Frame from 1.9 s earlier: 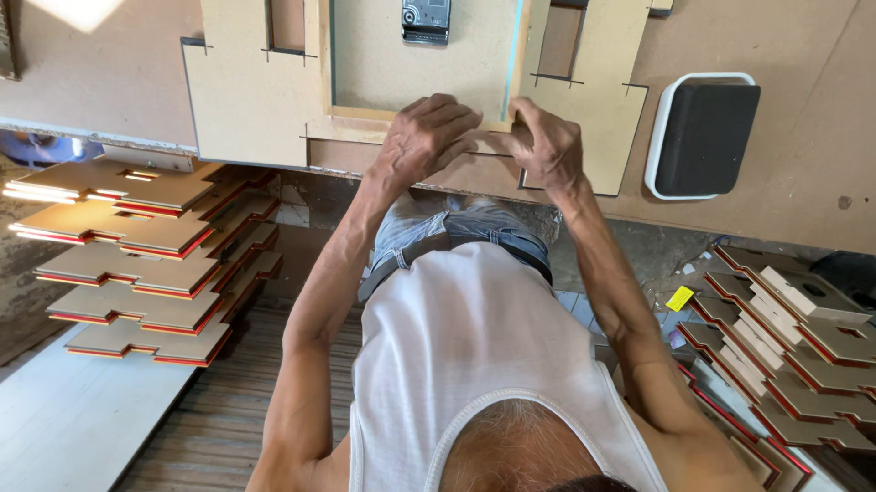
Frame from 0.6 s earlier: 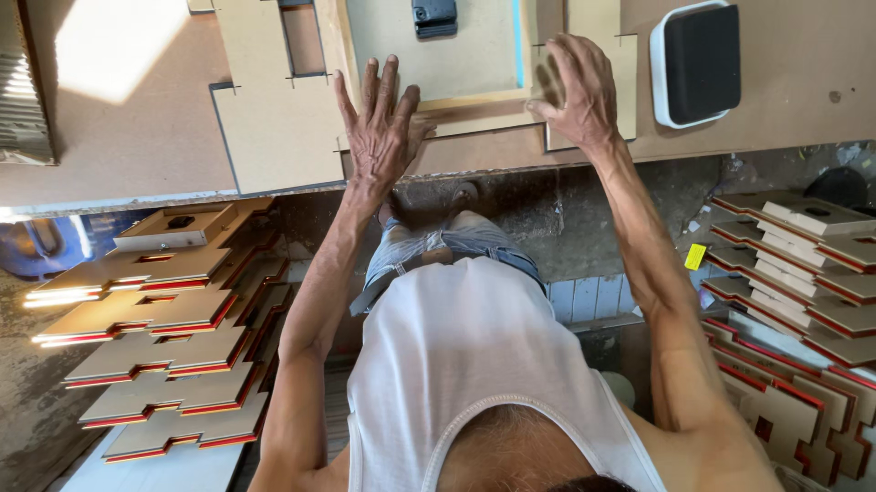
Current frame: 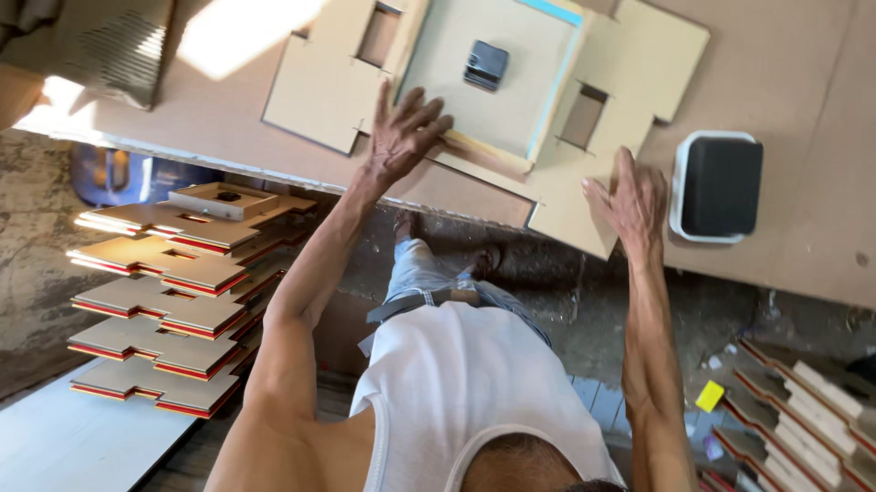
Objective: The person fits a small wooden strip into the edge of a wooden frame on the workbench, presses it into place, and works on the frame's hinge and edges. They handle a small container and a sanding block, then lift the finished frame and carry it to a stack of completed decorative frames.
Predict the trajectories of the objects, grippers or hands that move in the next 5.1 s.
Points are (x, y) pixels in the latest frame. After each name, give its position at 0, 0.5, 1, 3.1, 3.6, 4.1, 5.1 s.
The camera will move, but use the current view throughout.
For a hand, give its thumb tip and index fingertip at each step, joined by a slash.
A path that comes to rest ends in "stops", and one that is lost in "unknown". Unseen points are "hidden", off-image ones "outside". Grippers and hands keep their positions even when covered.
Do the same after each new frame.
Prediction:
decorative wall clock frame with blue-taped back box: (485, 71) (481, 37) (461, 42) stops
brown paper tape strip: hidden hidden hidden (690, 176) (701, 169) (702, 173) (707, 161)
left hand: (446, 126)/(453, 116) (435, 45)/(436, 33) unknown
right hand: (584, 184)/(623, 151) (491, 238)/(516, 207) (479, 247)/(508, 213) (694, 196)/(711, 194) (717, 253)/(747, 252) (718, 262)/(732, 259) (650, 223)/(698, 208)

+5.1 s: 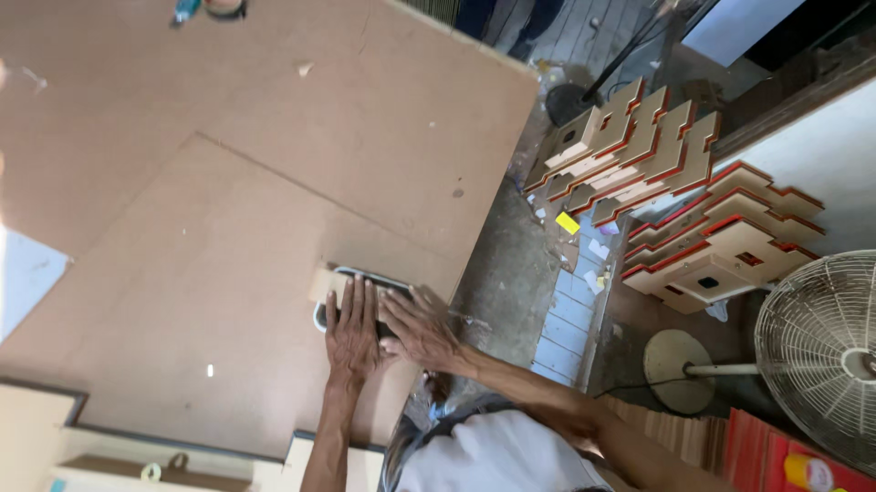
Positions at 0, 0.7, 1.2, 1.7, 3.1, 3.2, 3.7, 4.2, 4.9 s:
brown paper tape strip: (342, 290) (343, 285) (341, 285) (347, 290) (409, 308) (407, 304) (363, 371) outside outside
left hand: (402, 338)/(367, 281) (410, 329)/(359, 271) (419, 331)/(360, 272) (411, 328)/(363, 277) (392, 307)/(352, 279) (392, 304)/(352, 274) (424, 422)/(401, 387) outside outside
right hand: (385, 346)/(381, 305) (384, 300)/(385, 278) (378, 296)/(391, 284) (385, 304)/(394, 295) (460, 325)/(459, 321) (459, 324)/(459, 318) (436, 406)/(439, 395) (315, 451)/(318, 439) (262, 435)/(272, 423)

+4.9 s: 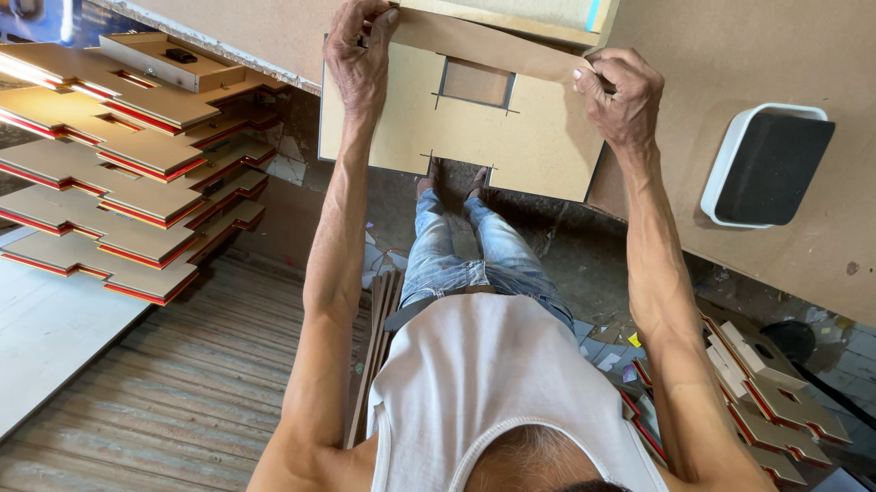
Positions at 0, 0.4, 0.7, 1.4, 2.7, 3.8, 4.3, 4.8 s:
brown paper tape strip: (486, 44) (486, 40) (489, 42) (486, 48) (460, 46) (500, 46) (492, 47) (490, 42)
left hand: (397, 7)/(392, 0) (394, 10)/(391, 2) (394, 11)/(391, 5) (387, 12)/(386, 4) (407, 9)/outside (431, 32)/(440, 7) (469, 98)/(486, 51) (439, 92)/(426, 29)

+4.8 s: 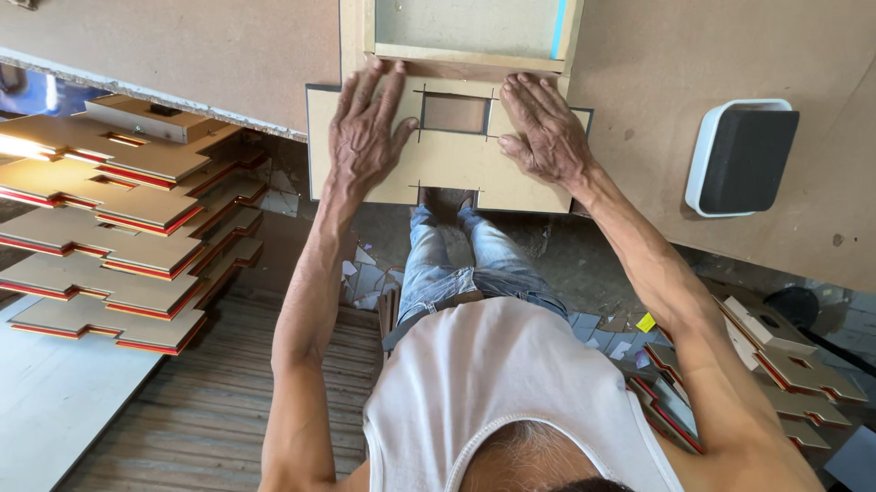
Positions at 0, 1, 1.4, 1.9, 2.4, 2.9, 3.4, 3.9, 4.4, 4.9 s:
decorative wall clock frame with blue-taped back box: (463, 48) (466, 36) (464, 7) outside stops
brown paper tape strip: (463, 70) (480, 69) (434, 73) (435, 72) (445, 76) (457, 67) stops
left hand: (420, 121)/(401, 65) (472, 75)/(468, 30) (535, 76)/(544, 51) (514, 92)/(530, 70) (515, 84)/(526, 70) (525, 71)/(523, 63) (542, 49)/(539, 29) (540, 60)/(528, 52) (519, 57)/(522, 62) (544, 39)/(540, 33)
right hand: (501, 137)/(505, 83) (517, 133)/(527, 98) (518, 126)/(525, 94) (547, 127)/(553, 105) (527, 124)/(529, 100) (574, 92)/(584, 80) (560, 139)/(572, 121) (564, 145)/(572, 128) (575, 157)/(582, 143) (604, 142)/(606, 131)

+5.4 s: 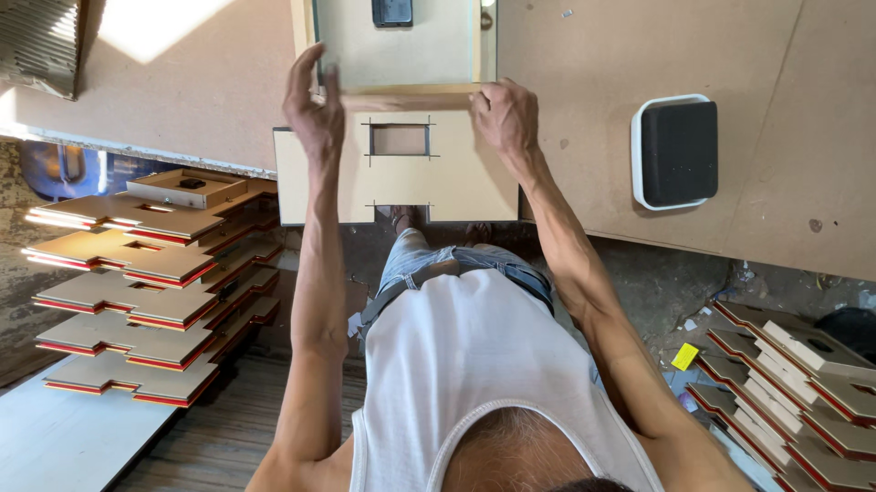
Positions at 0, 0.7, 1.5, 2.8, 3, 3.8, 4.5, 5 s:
decorative wall clock frame with blue-taped back box: (394, 30) (394, 30) (394, 30) (393, 26) (392, 39) (303, 209) (309, 378) (393, 348)
brown paper tape strip: (405, 101) (405, 101) (405, 101) (405, 101) (388, 102) (304, 297) (308, 458) (361, 420)
left hand: (352, 55)/(340, 31) (351, 105)/(343, 73) (362, 135)/(331, 92) (338, 104)/(299, 81) (332, 117)/(286, 95) (360, 407)/(350, 407) (395, 430)/(343, 426) (405, 397)/(403, 393)
right hand: (468, 85)/(481, 103) (500, 111)/(516, 70) (406, 143)/(415, 114) (405, 224)/(395, 161) (404, 205)/(385, 149) (350, 333)/(315, 298) (396, 423)/(367, 404) (396, 369)/(399, 369)

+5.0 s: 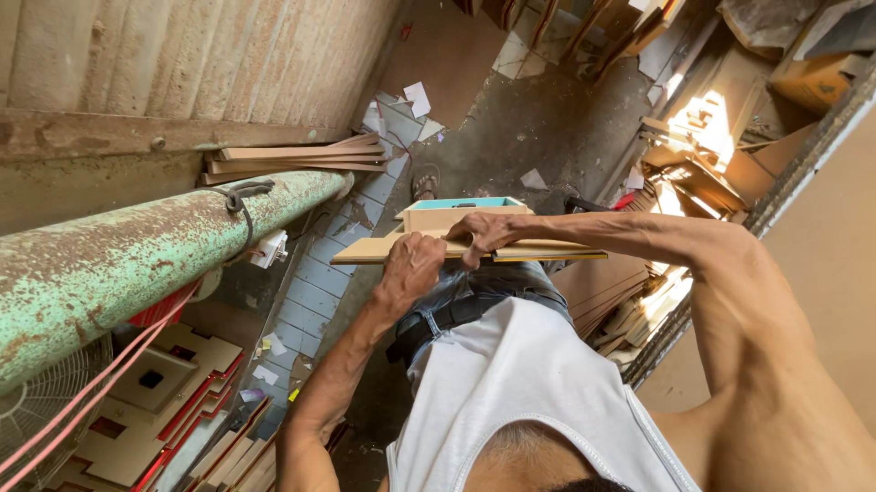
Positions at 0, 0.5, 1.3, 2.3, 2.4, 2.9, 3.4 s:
decorative wall clock frame with blue-taped back box: (465, 232) (458, 103) (404, 43) (391, 57) stops
red and gold calligraphy wall clock frame: outside outside outside outside outside (690, 49) (650, 231)
left hand: (433, 253)/(435, 250) (429, 111)/(429, 111) (393, 39)/(379, 48) (421, 63)/(395, 57) (448, 76)/(425, 70) (510, 92)/(504, 86) (684, 45)/(681, 67)
right hand: (477, 263)/(453, 243) (550, 56)/(562, 6) (536, 230)/(547, 219) outside outside (716, 15)/(715, 21) (695, 449)/(727, 401)

